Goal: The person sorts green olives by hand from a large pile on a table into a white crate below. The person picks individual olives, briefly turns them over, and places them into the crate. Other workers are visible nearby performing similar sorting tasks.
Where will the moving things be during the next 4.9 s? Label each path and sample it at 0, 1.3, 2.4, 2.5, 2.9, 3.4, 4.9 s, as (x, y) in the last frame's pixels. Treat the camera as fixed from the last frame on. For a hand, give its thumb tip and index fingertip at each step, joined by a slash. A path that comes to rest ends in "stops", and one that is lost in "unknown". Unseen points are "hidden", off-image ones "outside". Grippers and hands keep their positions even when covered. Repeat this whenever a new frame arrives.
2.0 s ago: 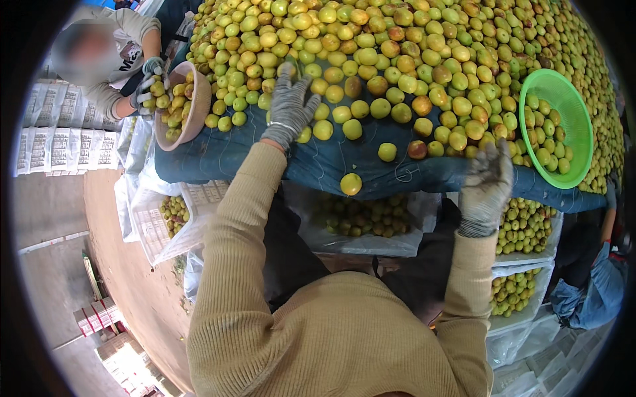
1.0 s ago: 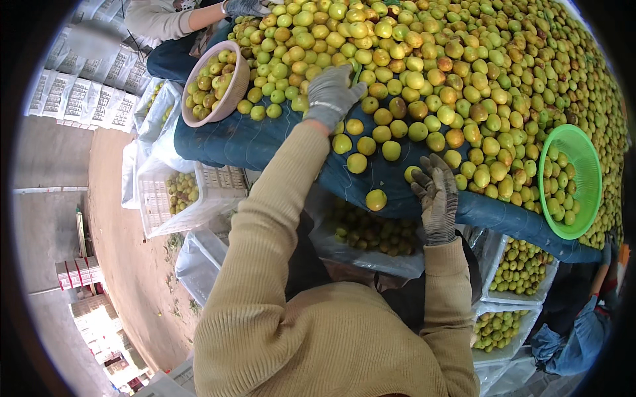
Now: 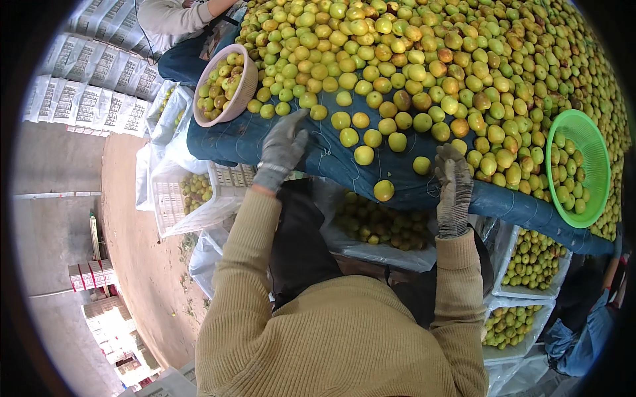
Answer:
cluster of yellow-green olives: (376, 141) (390, 156) (400, 154) (401, 154) (402, 165) (392, 203) hidden
left hand: (305, 135)/(301, 113) (384, 164)/(385, 135) (396, 123)/(391, 94) (404, 118)/(398, 88) (404, 149)/(411, 130) (392, 177)/(396, 162) (419, 116)/(420, 95)
right hand: (450, 157)/(446, 147) (398, 156)/(411, 132) (440, 155)/(453, 138) (440, 153)/(456, 134) (429, 141)/(438, 129) (401, 171)/(402, 169) (467, 154)/(446, 149)

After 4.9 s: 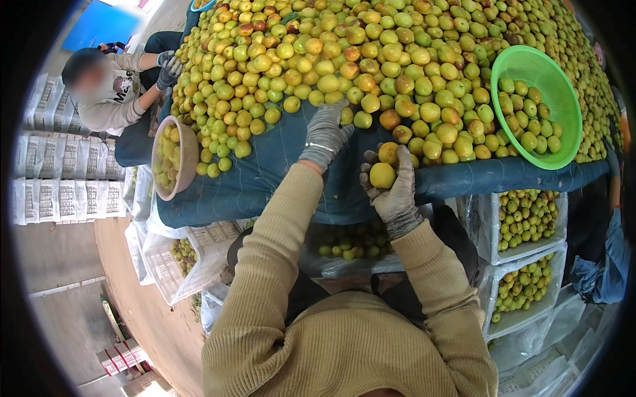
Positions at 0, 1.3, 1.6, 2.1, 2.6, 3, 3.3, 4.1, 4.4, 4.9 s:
handful of three yellow olives: (385, 166) (459, 244) (468, 260) (515, 178) hidden hidden hidden hidden hidden hidden
left hand: (350, 124)/(344, 103) (453, 259)/(462, 208) (461, 252)/(469, 217) (378, 222)/(381, 207) (356, 188)/(360, 180) (330, 83)/(327, 64) (345, 56)/(337, 36) (307, 123)/(304, 104) (282, 88)/(271, 64) (313, 123)/(303, 93)
right hand: (405, 146)/(383, 148) (496, 232)/(465, 209) (501, 250)/(477, 229) (544, 185)/(531, 165) (545, 248)/(541, 237) (447, 308)/(452, 307) (448, 323)/(443, 328) (491, 264)/(492, 256) (492, 244)/(494, 228) (406, 171)/(399, 159)

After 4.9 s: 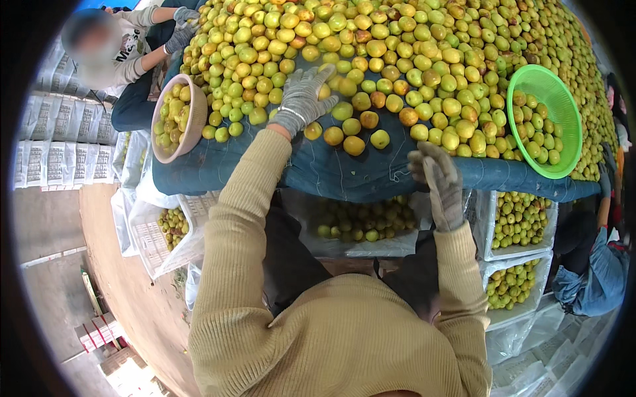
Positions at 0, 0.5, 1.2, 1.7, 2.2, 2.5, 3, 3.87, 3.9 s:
pair of yellow-green olives: hidden hidden hidden hidden (360, 136) (392, 167) (510, 124) hidden hidden
small green olive: (380, 139) (380, 139) (368, 165) (367, 159) hidden hidden hidden hidden hidden
large yellow olive: hidden hidden hidden hidden hidden hidden hidden (400, 68) (415, 78)
left hand: (334, 99)/(329, 68) (311, 145)/(302, 115) (272, 154)/(264, 138) (311, 132)/(306, 117) (376, 148)/(359, 120) (373, 136)/(373, 117) (324, 97)/(317, 82) (402, 80)/(393, 63) (415, 84)/(407, 66)
right hand: (429, 156)/(421, 145) (397, 138)/(397, 127) (367, 158)/(370, 146) (367, 155)/(371, 142) (399, 136)/(376, 133) (413, 140)/(385, 143) (525, 119)/(507, 104) (462, 95)/(432, 91) (461, 94)/(429, 91)

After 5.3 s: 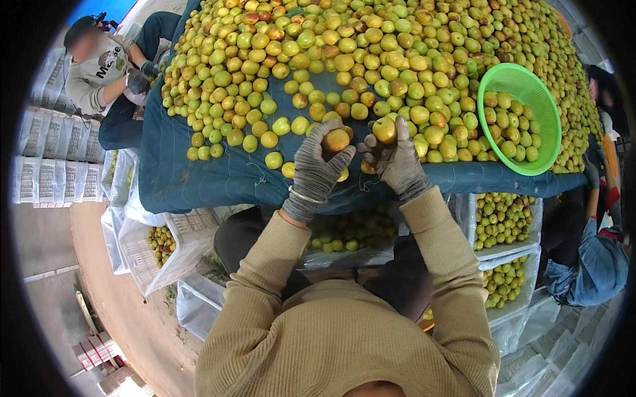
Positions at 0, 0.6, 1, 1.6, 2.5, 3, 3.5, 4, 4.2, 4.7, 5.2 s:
cluster of yellow and orange olives: hidden (328, 150) (328, 150) (333, 160) (332, 172) hidden hidden hidden hidden hidden hidden
handful of green and reddish olives: hidden hidden hidden hidden hidden hidden hidden (363, 139) (439, 169) (512, 214) hidden
left hand: (352, 150)/(340, 124) (300, 164)/(293, 144) (252, 141)/(239, 129) (319, 151)/(315, 125) (328, 185)/(319, 156) (322, 95)/(317, 82) (339, 106)/(344, 91) (372, 156)/(375, 121) (445, 200)/(454, 162) (422, 121)/(423, 97) (413, 101)/(407, 79)
right hand: (401, 116)/(373, 129) (515, 113)/(504, 106) (442, 109)/(442, 106) (348, 141)/(354, 121) (335, 173)/(340, 151) (344, 172)/(342, 164) (337, 170)/(333, 161) (402, 143)/(375, 133) (457, 172)/(435, 155) (519, 225)/(514, 205) (407, 149)/(429, 119)

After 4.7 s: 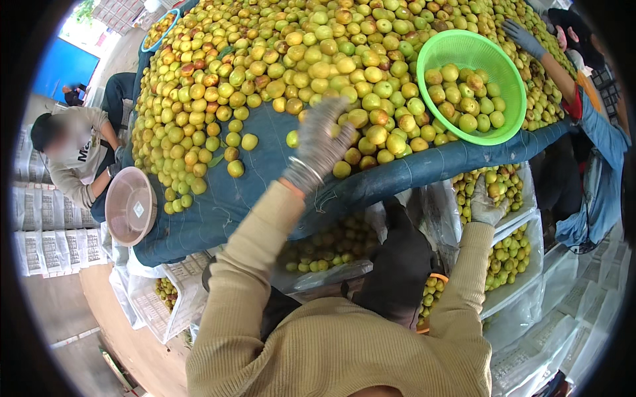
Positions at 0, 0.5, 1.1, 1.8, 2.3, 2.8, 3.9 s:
yellow-green olive: hidden hidden hidden hidden (287, 144) (318, 186) (460, 216)
left hand: (356, 126)/(350, 102) (350, 107)/(341, 86) (281, 171)/(273, 144) (265, 165)/(259, 146) (299, 157)/(288, 139) (255, 138)/(250, 125) (278, 238)/(281, 228)
right hand: (505, 196)/(494, 177) (354, 158)/(370, 120) (338, 162)/(340, 130) (286, 230)/(283, 212) (317, 173)/(303, 172) (324, 171)/(313, 169) (469, 214)/(463, 202)

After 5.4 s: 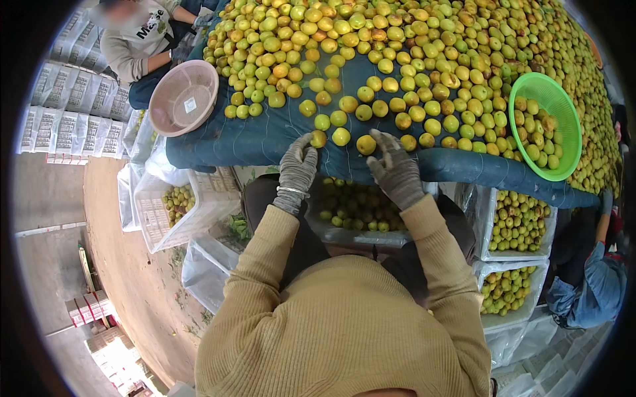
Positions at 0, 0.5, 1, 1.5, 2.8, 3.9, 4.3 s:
small cluster of green olives: hidden hidden hidden hidden (335, 128) (335, 128) (359, 154)
left hand: (310, 147)/(307, 133) (366, 119)/(355, 95) (343, 97)/(337, 84) (379, 103)/(373, 87) (295, 69)/(295, 63) (331, 117)/(324, 98) (359, 167)/(360, 137)
right hand: (368, 161)/(372, 133) (400, 135)/(387, 137) (421, 130)/(397, 131) (431, 132)/(404, 128) (464, 127)/(453, 117) (447, 143)/(447, 132) (369, 156)/(382, 131)

